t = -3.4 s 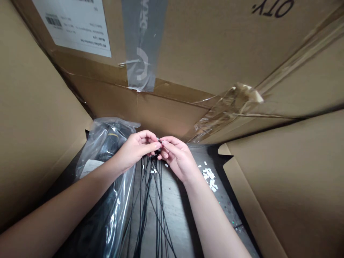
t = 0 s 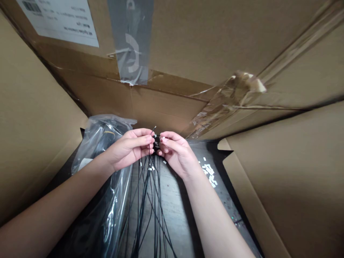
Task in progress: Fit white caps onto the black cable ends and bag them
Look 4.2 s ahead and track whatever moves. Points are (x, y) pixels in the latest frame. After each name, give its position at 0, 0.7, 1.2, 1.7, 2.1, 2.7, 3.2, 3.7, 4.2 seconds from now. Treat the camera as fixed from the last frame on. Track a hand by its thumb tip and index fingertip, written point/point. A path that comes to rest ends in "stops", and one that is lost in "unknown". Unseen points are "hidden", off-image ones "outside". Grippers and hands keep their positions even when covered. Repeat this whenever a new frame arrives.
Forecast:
small white cap: (163, 138) (164, 138) (175, 132) (179, 132) (163, 137) (161, 139) (158, 141) (157, 143) (155, 143)
left hand: (154, 139)/(152, 137) (155, 139)/(154, 138) (154, 137)/(155, 136) (154, 137)/(153, 137) (160, 144)/(158, 144) (160, 144)/(156, 147) (159, 145)/(153, 148) (158, 147)/(151, 148) (157, 146)/(150, 149)
right hand: (162, 140)/(162, 135) (164, 138)/(165, 135) (174, 134)/(175, 132) (177, 133)/(178, 129) (164, 138)/(162, 133) (164, 138)/(161, 137) (159, 142)/(157, 139) (158, 143)/(158, 141) (156, 144)/(155, 140)

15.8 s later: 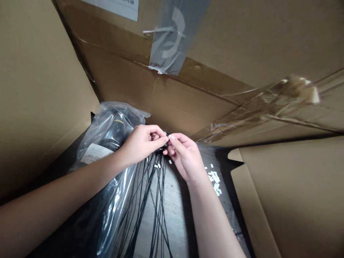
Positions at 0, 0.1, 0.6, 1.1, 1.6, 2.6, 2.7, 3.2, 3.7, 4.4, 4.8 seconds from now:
left hand: (168, 139)/(167, 143) (168, 139)/(168, 141) (170, 137)/(167, 134) (167, 138)/(172, 138) (170, 135)/(168, 135) stops

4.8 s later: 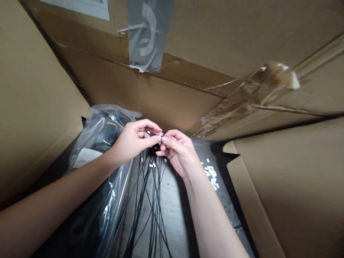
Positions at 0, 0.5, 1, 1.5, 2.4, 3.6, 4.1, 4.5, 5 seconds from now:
thin black cable: (163, 179) (166, 181) (172, 183) (175, 184) (175, 184) (174, 185) stops
right hand: (162, 138)/(166, 137) (163, 138)/(167, 137) (163, 138)/(167, 139) (161, 140)/(167, 139) (163, 143)/(169, 139) (162, 144)/(168, 139) (162, 145)/(168, 139) stops

